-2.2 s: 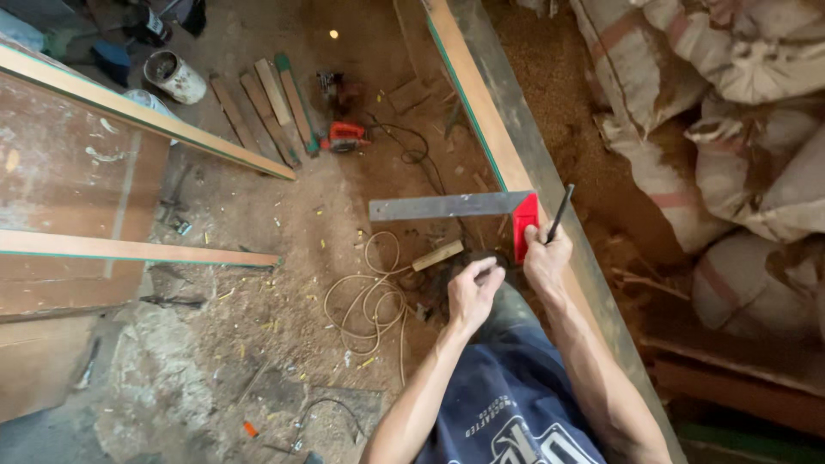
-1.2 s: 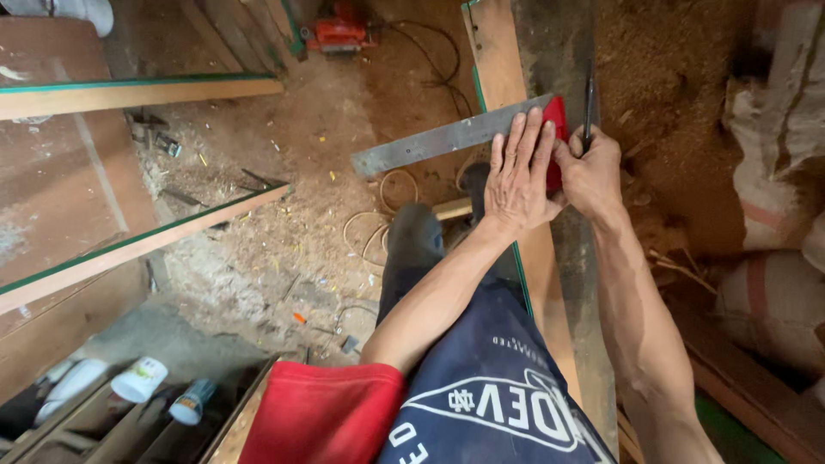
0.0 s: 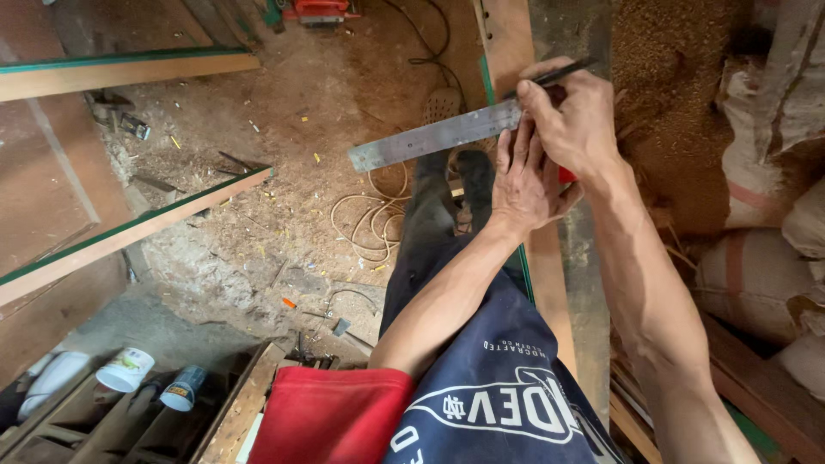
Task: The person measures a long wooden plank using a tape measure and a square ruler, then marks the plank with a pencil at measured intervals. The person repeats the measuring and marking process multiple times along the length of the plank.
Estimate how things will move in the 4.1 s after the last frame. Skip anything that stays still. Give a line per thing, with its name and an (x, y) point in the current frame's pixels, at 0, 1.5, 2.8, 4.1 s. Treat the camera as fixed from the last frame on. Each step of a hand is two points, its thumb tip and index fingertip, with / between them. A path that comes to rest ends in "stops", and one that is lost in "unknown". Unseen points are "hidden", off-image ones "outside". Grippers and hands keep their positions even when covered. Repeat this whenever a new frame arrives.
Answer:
steel square ruler with red handle: (462, 129) (714, 189) (767, 257) (724, 437)
black pencil: (554, 76) (583, 233) (637, 152) (578, 265)
black and yellow tape measure: hidden (636, 32) (630, 146) (526, 199)
left hand: (581, 183)/(554, 125) (601, 134)/(580, 95) (636, 110)/(683, 90) (559, 225)/(556, 215)
right hand: (528, 87)/(529, 80) (533, 250)/(565, 259) (604, 178)/(646, 175) (543, 258)/(555, 270)

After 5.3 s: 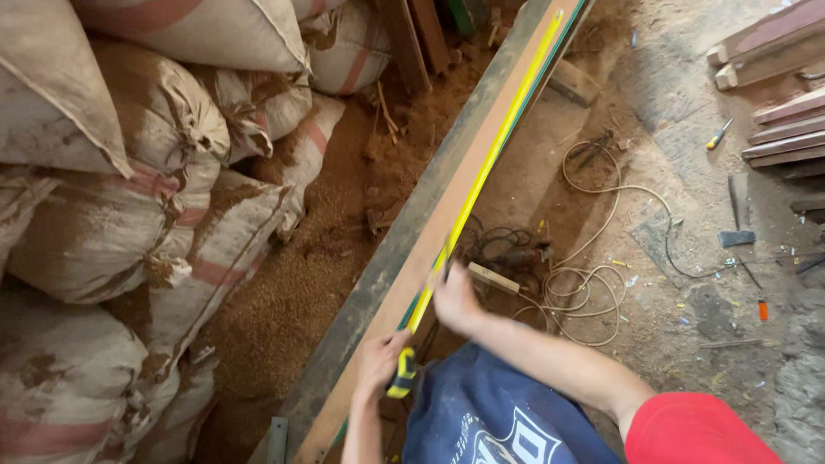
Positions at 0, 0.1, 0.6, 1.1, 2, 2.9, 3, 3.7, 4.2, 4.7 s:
black pencil: (447, 262) (444, 268) (470, 246) (483, 196) (411, 215) (421, 202) (435, 197) (439, 173) (353, 236) (332, 254)
black and yellow tape measure: (402, 372) (415, 356) (447, 318) (403, 361) (360, 318) (342, 327) (340, 333) (369, 313) (334, 334) (156, 410)
left hand: (405, 334)/(408, 349) (415, 314)/(415, 332) (440, 282)/(441, 296) (398, 324)/(392, 341) (359, 278)/(356, 282) (341, 285)/(335, 292) (352, 287)/(346, 294) (383, 282)/(378, 298) (355, 286)/(355, 292) (151, 398)/(175, 400)
right hand: (436, 271)/(437, 273) (429, 287)/(433, 288) (452, 261)/(461, 267) (466, 212)/(475, 222) (396, 238)/(408, 241) (405, 229)/(419, 227) (415, 219)/(424, 216) (411, 191)/(423, 194) (344, 262)/(363, 256) (331, 274)/(345, 271)

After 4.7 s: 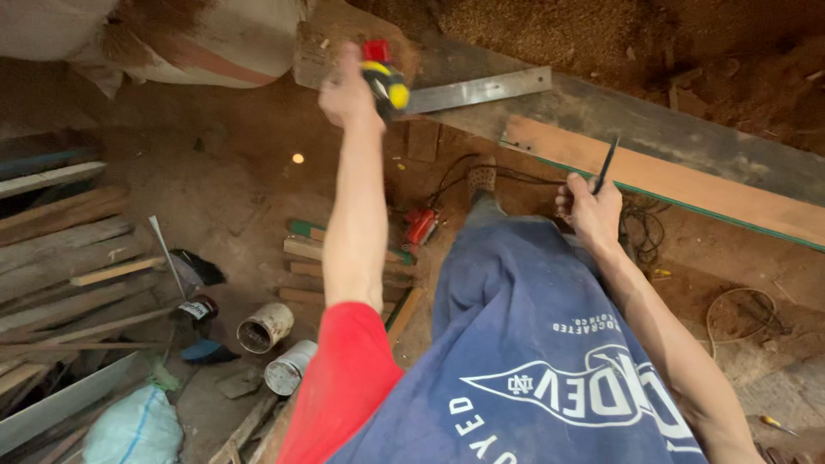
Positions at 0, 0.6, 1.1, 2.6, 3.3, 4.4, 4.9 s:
steel square ruler with red handle: (458, 94) (458, 94) (488, 92) (586, 134) (604, 135) (609, 135) (623, 135)
black pencil: (605, 166) (622, 169) (656, 168) (709, 190) (716, 196) (713, 200) (736, 206)
black and yellow tape measure: (384, 88) (357, 53) (421, 26) stops
left hand: (349, 48)/(350, 70) (404, 71)/(329, 63) (410, 108)/(402, 104) (512, 107)/(490, 70) (523, 103)/(500, 55) (529, 102)/(499, 48) (527, 97)/(499, 45)
right hand: (575, 174)/(588, 190) (585, 174)/(599, 189) (615, 171)/(628, 190) (661, 171)/(666, 190) (665, 176)/(673, 205) (667, 175)/(674, 204) (713, 198)/(687, 197)

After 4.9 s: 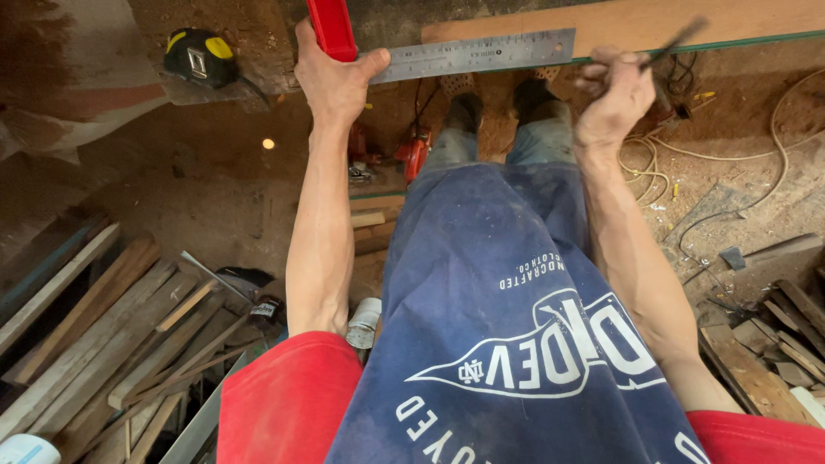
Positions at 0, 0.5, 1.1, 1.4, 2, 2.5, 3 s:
black pencil: (664, 48) (645, 51) (629, 50) (631, 50) (633, 44) (633, 27) (630, 29)
right hand: (634, 52)/(608, 65) (604, 37)/(605, 31) (591, 37)/(595, 31) (592, 34)/(596, 28) (594, 29)/(595, 27) (587, 21)/(587, 19) (585, 26)/(585, 26)

